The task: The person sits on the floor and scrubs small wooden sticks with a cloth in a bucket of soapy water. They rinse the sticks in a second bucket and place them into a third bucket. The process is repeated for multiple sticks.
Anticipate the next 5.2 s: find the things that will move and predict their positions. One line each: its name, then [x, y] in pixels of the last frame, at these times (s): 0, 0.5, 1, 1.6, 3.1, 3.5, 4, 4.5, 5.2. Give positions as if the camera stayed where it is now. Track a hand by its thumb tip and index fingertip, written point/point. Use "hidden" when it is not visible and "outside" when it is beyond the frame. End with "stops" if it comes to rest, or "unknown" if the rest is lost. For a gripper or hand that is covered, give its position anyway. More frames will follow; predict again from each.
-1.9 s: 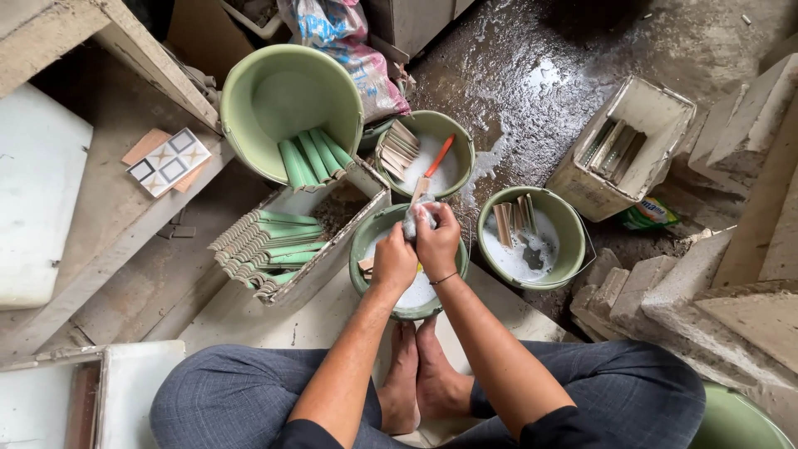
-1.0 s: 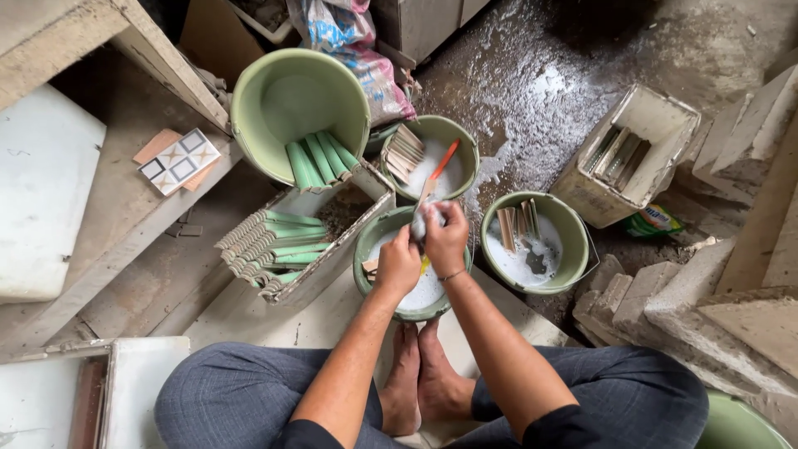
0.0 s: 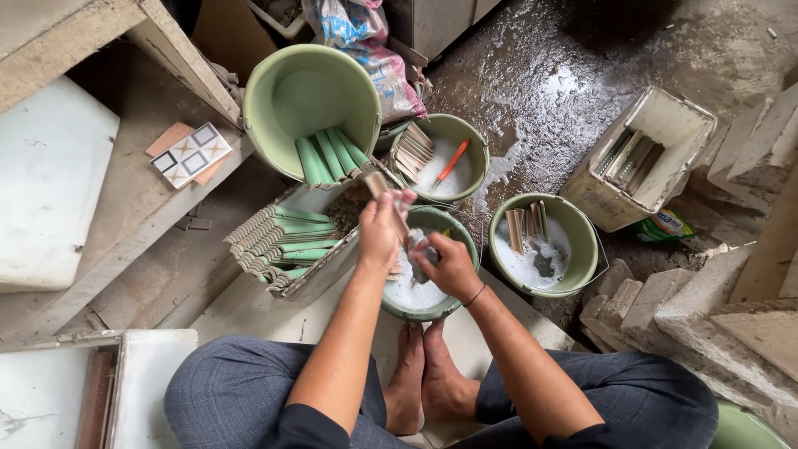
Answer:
tan narrow stick: [389, 210] [388, 219] [447, 225] [439, 216] [432, 206] [429, 204] [430, 203] [399, 214] [385, 220]
grey scrubbing cloth: [421, 256] [445, 246] [491, 209] [471, 216] [435, 216] [431, 221] [429, 225] [418, 245] [417, 239]
left hand: [385, 191]/[401, 194] [367, 202]/[363, 188] [418, 248]/[422, 234] [425, 237]/[425, 238] [422, 238]/[424, 229] [421, 238]/[423, 228] [414, 238]/[419, 222] [392, 190]/[410, 196] [362, 196]/[380, 199]
right hand: [413, 257]/[418, 249] [441, 242]/[445, 239] [495, 193]/[500, 197] [475, 202]/[477, 207] [436, 200]/[439, 199] [429, 209]/[434, 208] [428, 214]/[434, 212] [410, 246]/[415, 241] [408, 248]/[413, 243]

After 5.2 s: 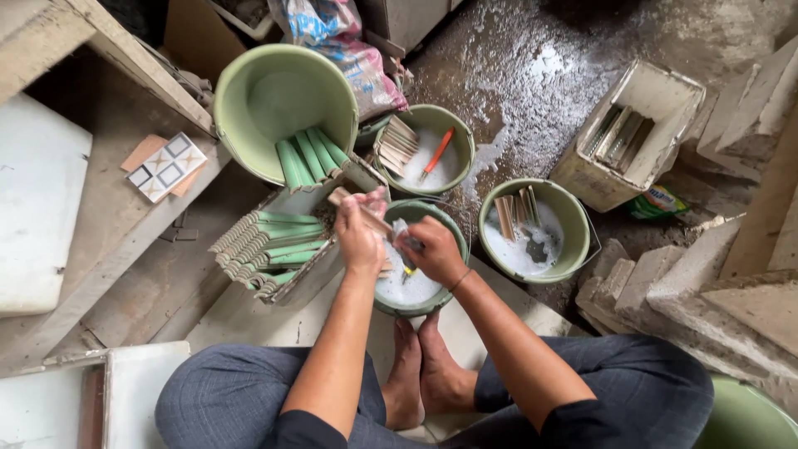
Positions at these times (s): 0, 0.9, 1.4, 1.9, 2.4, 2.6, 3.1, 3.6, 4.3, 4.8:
tan narrow stick: [370, 218] [417, 215] [419, 208] [382, 219] [437, 227] [426, 226] [415, 225] [418, 225] [379, 235] [368, 247]
grey scrubbing cloth: [404, 236] [425, 216] [445, 219] [444, 233] [453, 226] [444, 235] [427, 229] [431, 224] [421, 251] [409, 247]
left hand: [345, 196]/[364, 197] [420, 220]/[421, 221] [404, 211]/[411, 214] [351, 204]/[316, 188] [431, 223]/[433, 228] [418, 221]/[423, 233] [408, 222]/[417, 230] [414, 221]/[419, 230] [352, 216]/[355, 199] [345, 244]/[340, 236]
right hand: [396, 245]/[401, 240] [428, 213]/[421, 206] [443, 207]/[437, 198] [432, 234]/[436, 220] [444, 223]/[441, 209] [441, 221]/[433, 208] [418, 211]/[412, 204] [420, 214]/[418, 210] [420, 248]/[424, 242] [406, 251]/[407, 249]

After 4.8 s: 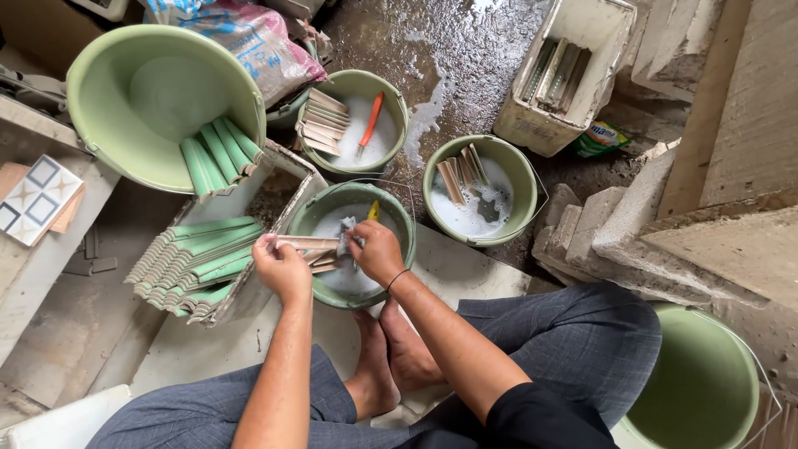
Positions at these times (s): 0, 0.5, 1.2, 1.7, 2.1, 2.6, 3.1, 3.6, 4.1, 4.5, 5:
left hand: [281, 245]/[273, 238] [309, 255]/[299, 247] [439, 193]/[439, 185] [459, 175]/[437, 175] [451, 188]/[447, 181] [447, 177]/[450, 170] [453, 177]/[463, 169] [455, 178]/[465, 162] [456, 175]/[459, 160] [452, 179]/[450, 162] [459, 177]/[459, 163]
right hand: [348, 240]/[349, 238] [455, 176]/[454, 169] [499, 158]/[495, 148] [491, 183]/[488, 184] [462, 179]/[460, 181] [482, 185]/[475, 191] [488, 178]/[484, 176] [474, 158]/[464, 167] [477, 189]/[479, 193] [470, 161]/[466, 172] [479, 180]/[476, 183]

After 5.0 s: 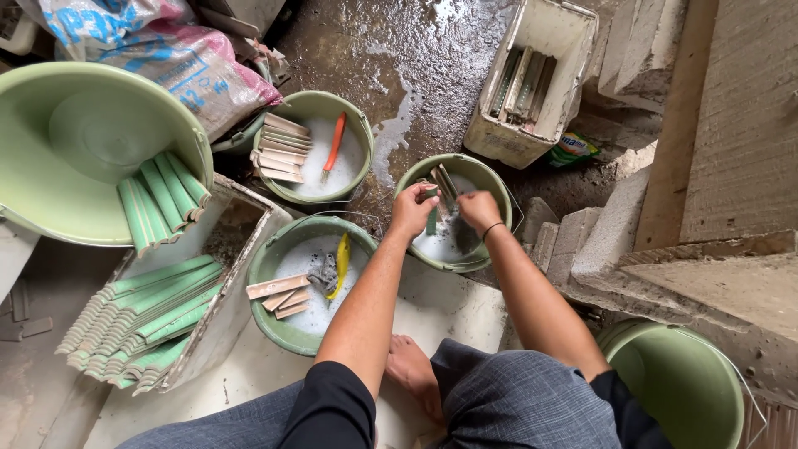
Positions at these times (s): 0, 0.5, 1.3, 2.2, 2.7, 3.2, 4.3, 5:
green and tan narrow stick: [431, 215] [434, 215] [430, 213] [429, 198] [439, 208] [429, 200] [440, 209] [448, 202]
left hand: [437, 201]/[436, 185] [436, 204]/[438, 191] [432, 196]/[433, 183] [426, 175]/[428, 162] [433, 191]/[431, 156] [419, 193]/[425, 160] [433, 198]/[446, 173] [442, 191]/[461, 171]
right hand: [457, 200]/[455, 203] [444, 178]/[434, 189] [451, 197]/[451, 206] [458, 195]/[458, 205] [462, 180]/[451, 187] [455, 199]/[455, 208] [451, 176]/[440, 184] [483, 172]/[474, 168]

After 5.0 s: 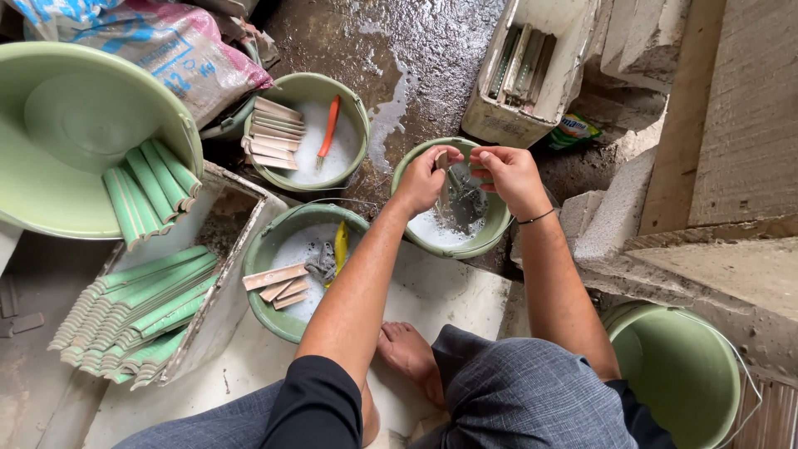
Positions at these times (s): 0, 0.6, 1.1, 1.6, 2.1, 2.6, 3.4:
green and tan narrow stick: [445, 185] [453, 182] [311, 196] [119, 216] [119, 201] stops
left hand: [439, 174]/[458, 153] [447, 170]/[460, 159] [308, 130]/[324, 115] [98, 189]/[103, 175] [188, 240]/[170, 211] [172, 220]/[153, 196] [418, 172]/[421, 167]
right hand: [481, 154]/[472, 150] [476, 177]/[471, 173] [472, 186]/[467, 184] [461, 195]/[458, 195] [459, 196]/[458, 195] [444, 180]/[451, 164] [457, 189]/[448, 182]

